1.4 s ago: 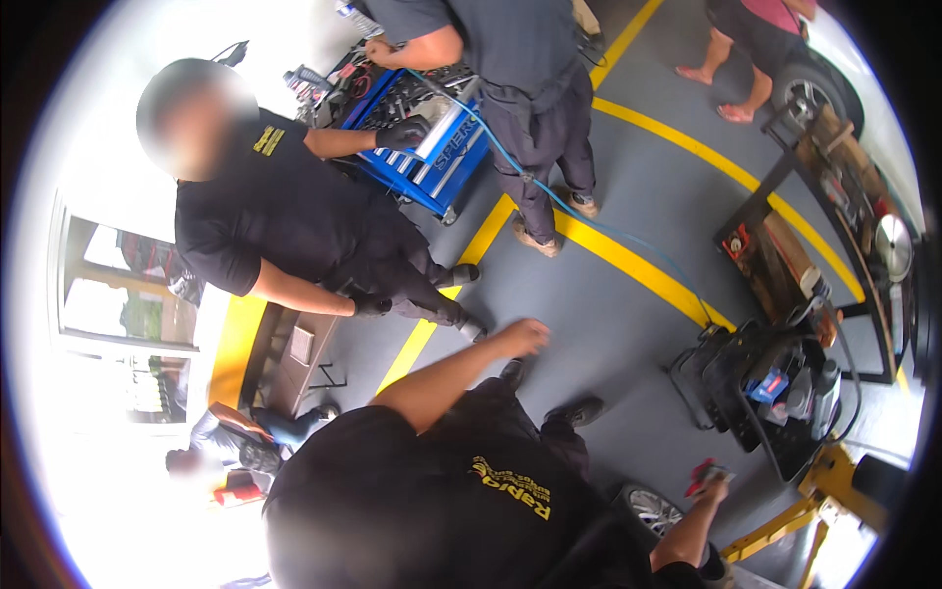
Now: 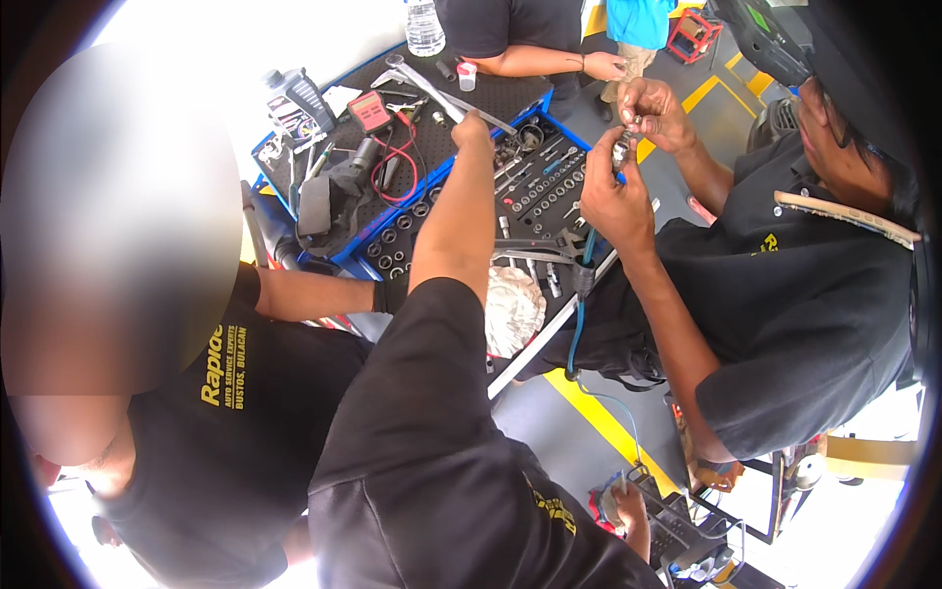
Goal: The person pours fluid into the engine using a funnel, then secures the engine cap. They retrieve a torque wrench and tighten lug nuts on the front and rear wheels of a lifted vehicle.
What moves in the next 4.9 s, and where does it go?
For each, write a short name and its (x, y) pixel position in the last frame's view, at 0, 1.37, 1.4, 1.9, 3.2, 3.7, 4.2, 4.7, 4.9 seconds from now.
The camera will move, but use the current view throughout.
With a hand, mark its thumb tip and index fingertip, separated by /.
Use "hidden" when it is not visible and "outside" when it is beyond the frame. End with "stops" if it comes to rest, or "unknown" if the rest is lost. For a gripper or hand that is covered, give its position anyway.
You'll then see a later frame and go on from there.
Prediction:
chrome torque wrench: (442, 99) (582, 501) (586, 498) (580, 517) outside outside outside outside outside
black deep socket: (445, 69) (445, 69) (445, 69) (461, 64) outside outside outside outside outside
red and blue work gloves with rag: (606, 508) hidden hidden hidden outside outside outside outside outside
left hand: (476, 110)/(472, 120) (442, 195)/(438, 195) (440, 169)/(437, 169) (459, 73)/(455, 72) outside outside outside (695, 558)/(704, 548) (704, 526)/(709, 510)
right hand: (614, 487)/(614, 487) (571, 555)/(585, 554) (571, 555)/(584, 554) (547, 535)/(559, 539) outside outside outside outside outside

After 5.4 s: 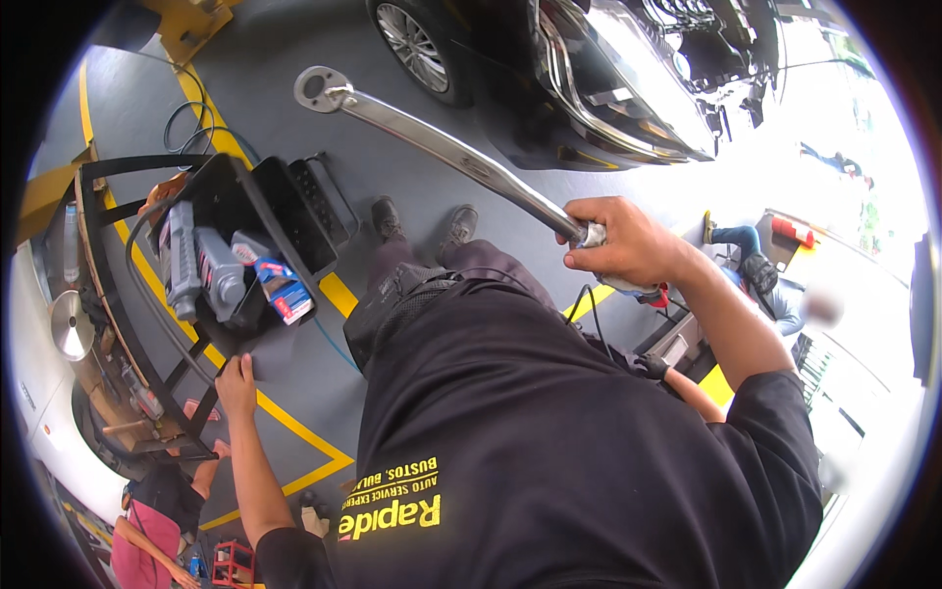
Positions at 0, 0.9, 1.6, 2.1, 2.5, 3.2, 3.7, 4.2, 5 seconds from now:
chrome torque wrench: (449, 150) (521, 129) (252, 76) (284, 71) (345, 87) (380, 156) (394, 115) (412, 101) (426, 91)
black deep socket: (395, 126) (400, 57) hidden hidden hidden (316, 70) (347, 47) (378, 36) (398, 32)
red and blue work gloves with rag: (645, 292) (638, 285) (438, 205) (450, 223) (509, 252) (552, 261) (514, 187) (506, 168) (468, 155)
black three-tier rolling cart: (243, 247) (246, 347) (252, 250) stops
left hand: (247, 355)/(242, 367) (228, 358)/(219, 359) (164, 13)/(187, 19) outside outside (283, 91)/(330, 106) (292, 223)/(287, 238) (261, 275)/(266, 280) (406, 43)/(405, 55)
right hand: (575, 260)/(569, 238) (587, 244)/(577, 232) (379, 123)/(357, 149) (377, 167)/(361, 178) (443, 196)/(411, 203) (484, 238)/(478, 222) (467, 157)/(465, 149) (465, 146)/(467, 135) (458, 132)/(466, 128)

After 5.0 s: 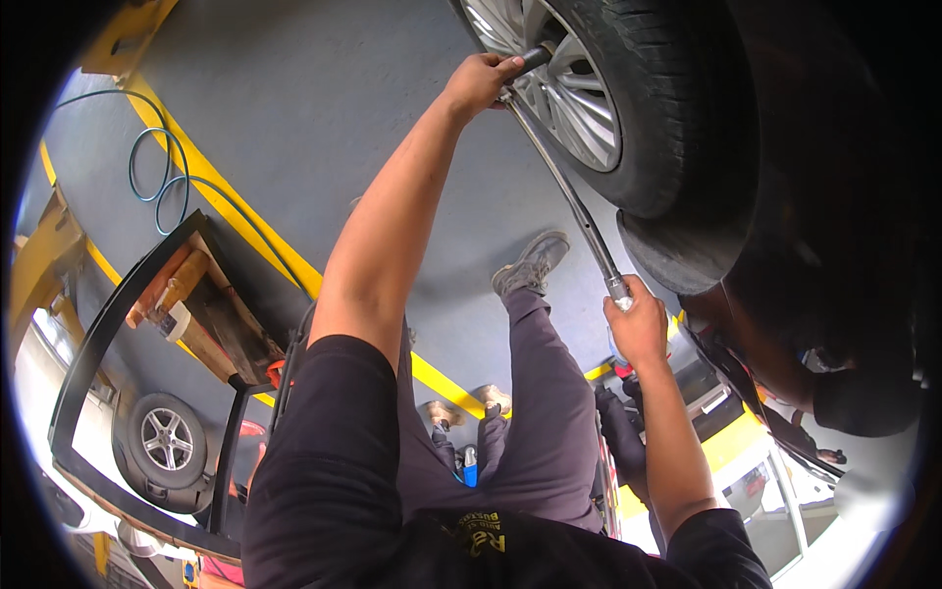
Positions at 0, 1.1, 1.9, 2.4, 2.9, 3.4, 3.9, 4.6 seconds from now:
chrome torque wrench: (565, 188) (552, 160) (550, 197) (569, 196) (549, 171) (543, 182) (562, 170) (525, 140)
black deep socket: (531, 60) (533, 49) (514, 97) (538, 90) (541, 78) (519, 84) (513, 60) hidden
red and blue work gloves with rag: (621, 358) (591, 293) (606, 327) (617, 326) (580, 274) (592, 299) (620, 318) (549, 225)
left hand: (524, 59)/(515, 73) (539, 60)/(515, 60) (517, 95)/(502, 87) (537, 96)/(520, 74) (541, 94)/(524, 90) (519, 87)/(503, 84) (520, 67)/(504, 57) (516, 59)/(503, 64)
right hand: (611, 299)/(621, 283) (584, 243)/(591, 248) (588, 281)/(598, 278) (602, 283)/(615, 284) (572, 232)/(578, 234) (577, 254)/(585, 253) (597, 263)/(613, 262) (543, 192)/(550, 196)

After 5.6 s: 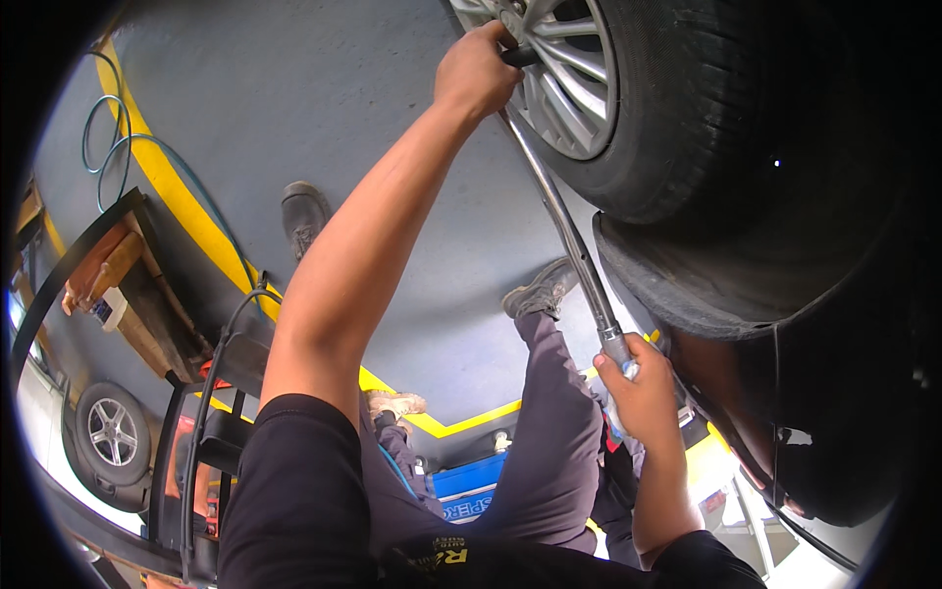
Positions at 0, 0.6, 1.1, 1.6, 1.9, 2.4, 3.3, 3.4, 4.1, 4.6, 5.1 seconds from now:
chrome torque wrench: (556, 209) (529, 179) (506, 185) (542, 141) (504, 127) (514, 138) (492, 115) (491, 118) (504, 168) (541, 161) (529, 164)
black deep socket: (518, 57) (528, 59) (477, 51) hidden hidden hidden outside outside (485, 28) (515, 12) hidden
red and blue work gloves with rag: (614, 424) (563, 325) (573, 352) (609, 380) (526, 260) (545, 295) (519, 243) (516, 238) (560, 347) (596, 374) (571, 341)
left hand: (519, 71)/(506, 45) (531, 73)/(506, 62) (480, 51)/(460, 52) outside (491, 16)/(476, 11) (479, 2)/outside (477, 10)/(458, 11) (477, 4)/(459, 7) (475, 30)/(463, 26) (496, 24)/(484, 18) (486, 34)/(483, 28)
right hand: (603, 357)/(612, 357) (549, 264)/(560, 263) (549, 289)/(560, 289) (580, 272)/(600, 264) (522, 206)/(528, 210) (531, 236)/(545, 236) (508, 189)/(517, 190) (510, 189)/(518, 193) (541, 277)/(553, 276) (571, 290)/(585, 287) (562, 264)/(573, 267)

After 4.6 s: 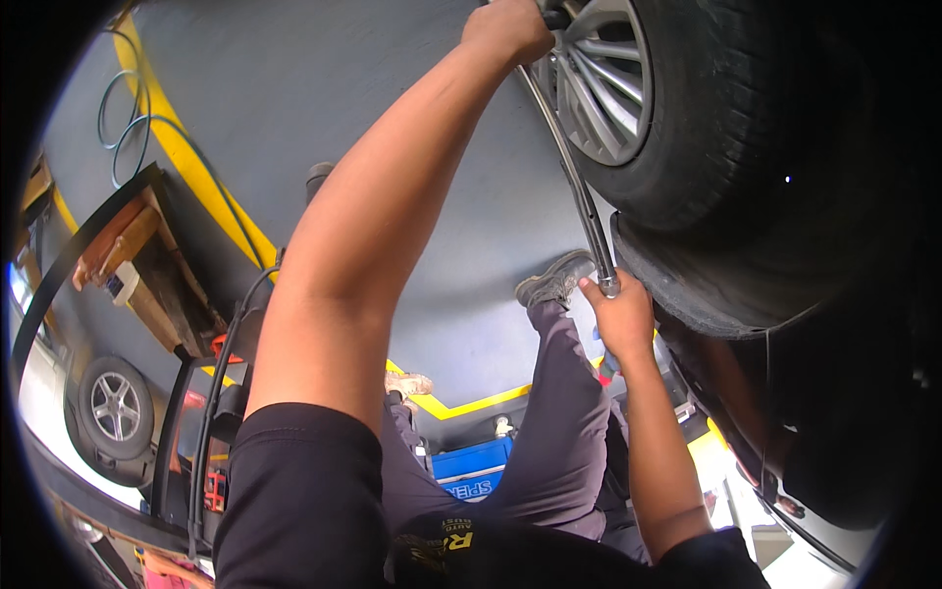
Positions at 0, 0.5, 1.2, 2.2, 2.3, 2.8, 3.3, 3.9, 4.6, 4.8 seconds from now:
chrome torque wrench: (570, 162) (556, 163) (560, 164) (567, 196) (564, 195) (559, 186) (543, 206) (558, 191) (557, 184) (555, 179)
black deep socket: (555, 19) hidden hidden (561, 67) (556, 63) (554, 57) (516, 83) (541, 61) stops
red and blue work gloves with rag: (606, 364) (583, 332) (583, 323) (594, 363) (590, 356) (579, 329) (600, 373) (586, 342) (578, 323) (585, 333)
left hand: (534, 27)/(522, 19) (523, 35)/(519, 28) (546, 17)/(519, 24) (540, 79)/(534, 77) (537, 75)/(534, 73) (547, 72)/(539, 67) (510, 75)/(498, 87) (537, 67)/(529, 42) (519, 80)/(526, 53) (524, 81)/(520, 59)
right hand: (588, 284)/(601, 282) (579, 259)/(589, 262) (574, 259)/(585, 261) (586, 295)/(597, 302) (584, 291)/(593, 297) (570, 265)/(578, 269) (583, 307)/(594, 307) (578, 275)/(590, 278) (578, 267)/(590, 267) (576, 268)/(588, 268)

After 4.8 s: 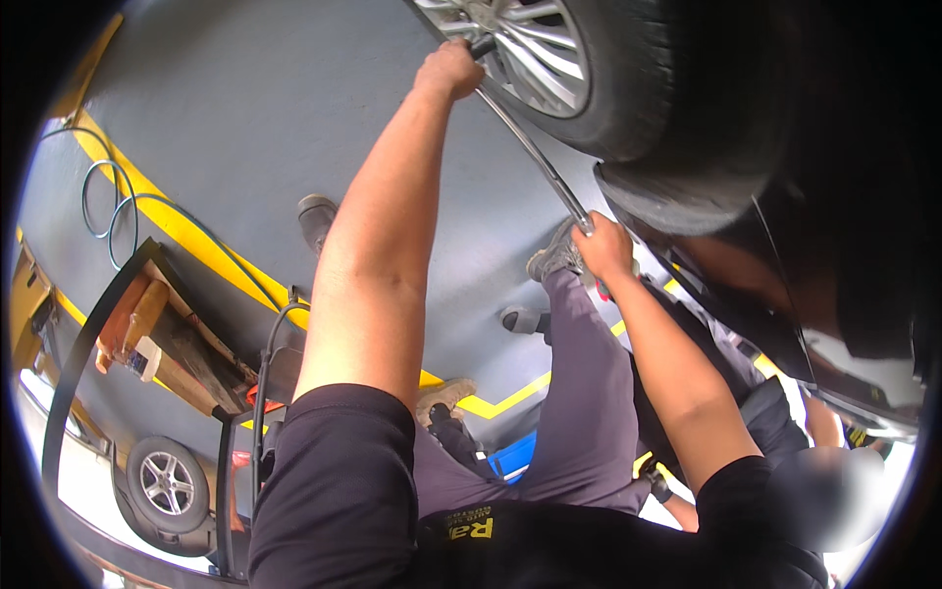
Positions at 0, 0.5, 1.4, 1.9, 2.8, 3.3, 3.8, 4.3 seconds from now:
chrome torque wrench: (530, 147) (510, 151) (509, 124) (497, 131) (512, 110) (509, 107) (534, 141) (519, 137)
black deep socket: (481, 47) (452, 47) (454, 23) (441, 25) outside outside (470, 2) (448, 6)
red and blue work gloves with rag: (602, 287) (613, 309) (590, 274) (608, 304) (615, 291) (606, 276) (639, 347) (648, 278)
left hand: (472, 66)/(463, 48) (450, 50)/(440, 53) (457, 35)/(440, 25) (440, 27)/(426, 33) outside (446, 6)/(436, 6) (461, 12)/(444, 5) (452, 10)/(433, 8)
right hand: (576, 226)/(588, 223) (575, 238)/(589, 236) (560, 202)/(571, 204) (562, 222)/(580, 218) (572, 195)/(591, 193) (566, 192)/(582, 191) (596, 254)/(612, 241) (577, 224)/(593, 224)

